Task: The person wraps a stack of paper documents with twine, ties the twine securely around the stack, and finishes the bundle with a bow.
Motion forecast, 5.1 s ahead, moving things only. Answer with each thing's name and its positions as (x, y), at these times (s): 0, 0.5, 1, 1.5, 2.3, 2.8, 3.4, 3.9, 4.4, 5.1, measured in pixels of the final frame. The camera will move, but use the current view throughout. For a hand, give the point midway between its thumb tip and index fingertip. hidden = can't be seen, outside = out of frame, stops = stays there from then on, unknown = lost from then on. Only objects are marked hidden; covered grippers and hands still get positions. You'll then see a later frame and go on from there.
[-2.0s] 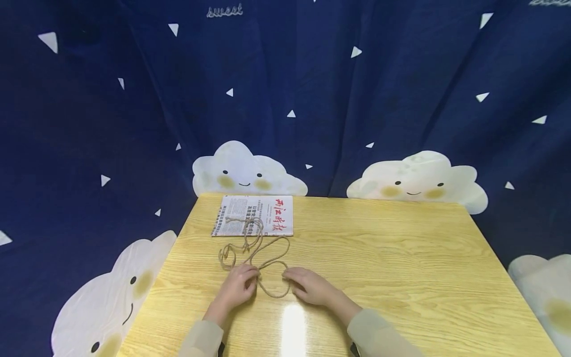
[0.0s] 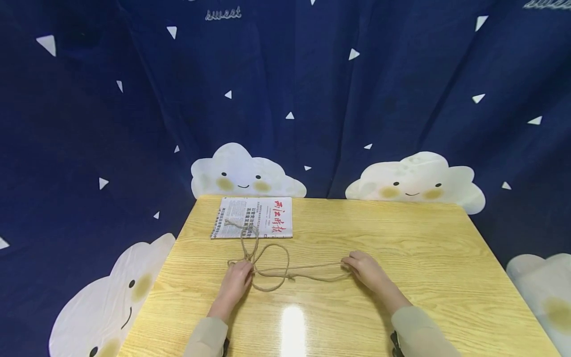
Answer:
brown twine: (281, 271) (297, 262) (313, 258) (335, 256) (333, 269) (333, 270) (338, 275) (339, 275) (338, 273) (337, 270)
left hand: (255, 272) (251, 265) (245, 259) (239, 254) (262, 270) (265, 272) (263, 272) (255, 265) (238, 257) (245, 261)
right hand: (346, 264) (383, 252) (419, 245) (460, 248) unknown

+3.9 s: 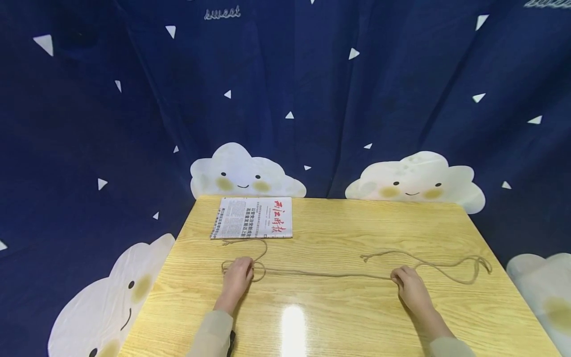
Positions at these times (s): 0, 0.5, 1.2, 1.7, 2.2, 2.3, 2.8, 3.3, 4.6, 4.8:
brown twine: (339, 275) (338, 273) (337, 270) (337, 269) (337, 269) (337, 269) (337, 267) (338, 260) (342, 255) (341, 254)
left hand: (255, 265) (238, 257) (245, 262) (274, 276) (277, 275) (277, 275) (275, 269) (276, 258) (273, 253) (273, 254)
right hand: (394, 278) (397, 280) (394, 273) (384, 256) (382, 254) (374, 260) (381, 266) (381, 262) (437, 260) (431, 263)

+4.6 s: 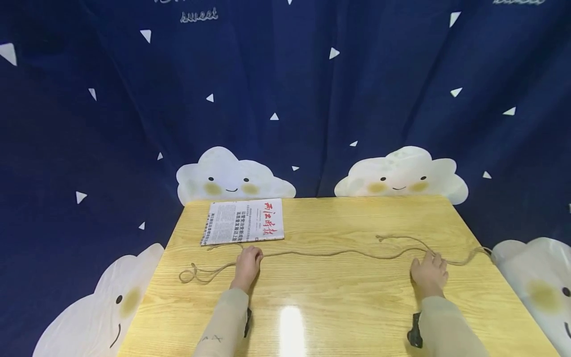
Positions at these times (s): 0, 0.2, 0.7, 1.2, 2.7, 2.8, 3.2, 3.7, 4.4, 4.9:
brown twine: (334, 253) (333, 252) (330, 251) (327, 251) (325, 253) (325, 253) (324, 254) (329, 259) (322, 258) (323, 252)
left hand: (265, 256) (265, 256) (265, 256) (264, 256) (265, 256) (265, 255) (265, 256) (264, 257) (256, 252) (214, 246)
right hand: (425, 253) (420, 256) (410, 253) (391, 244) unknown

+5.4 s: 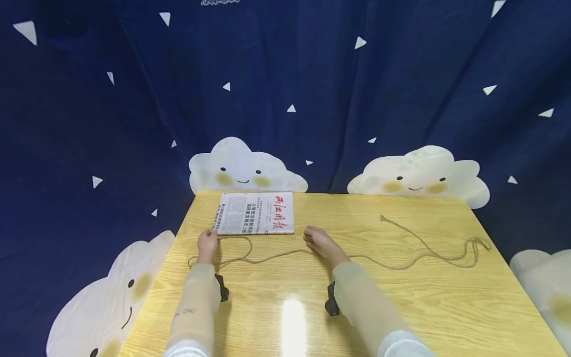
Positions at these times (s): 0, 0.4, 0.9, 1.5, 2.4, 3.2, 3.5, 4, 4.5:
folded newspaper stack: (255, 213) (255, 213) (261, 215) (285, 222) (307, 232) (333, 247) (339, 252) stops
left hand: (214, 228) (216, 228) (221, 227) (260, 243) (271, 241) (306, 258) (312, 267) stops
right hand: (308, 227) (298, 225) (307, 226) (323, 228) (328, 241) (362, 248) (369, 254) stops

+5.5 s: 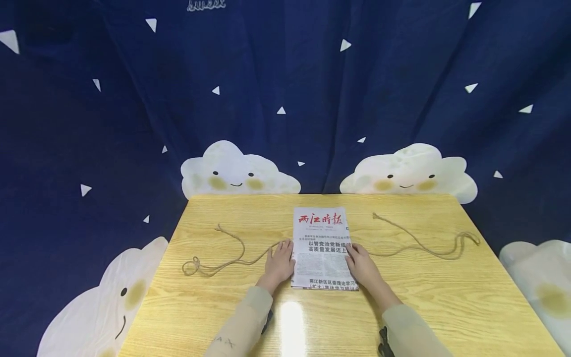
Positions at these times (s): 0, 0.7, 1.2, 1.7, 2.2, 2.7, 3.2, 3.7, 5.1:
brown twine: (379, 255) (278, 239) (265, 247) (263, 253) (265, 257) (270, 238) (300, 220) (321, 231) (323, 232)
left hand: (296, 250) (274, 248) (260, 256) (256, 253) (260, 252) (265, 225) (312, 221) (322, 247) (296, 247)

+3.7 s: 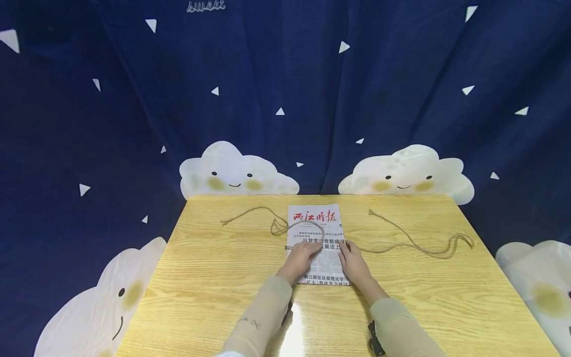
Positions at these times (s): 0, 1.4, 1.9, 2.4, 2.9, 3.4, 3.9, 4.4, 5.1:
brown twine: (319, 231) (322, 232) (320, 230) (340, 232) (375, 241) (388, 242) (389, 238) (390, 233) (372, 233)
left hand: (320, 247) (294, 247) stops
right hand: (341, 246) (340, 248) (324, 244) (348, 241) (398, 244) (433, 245) unknown

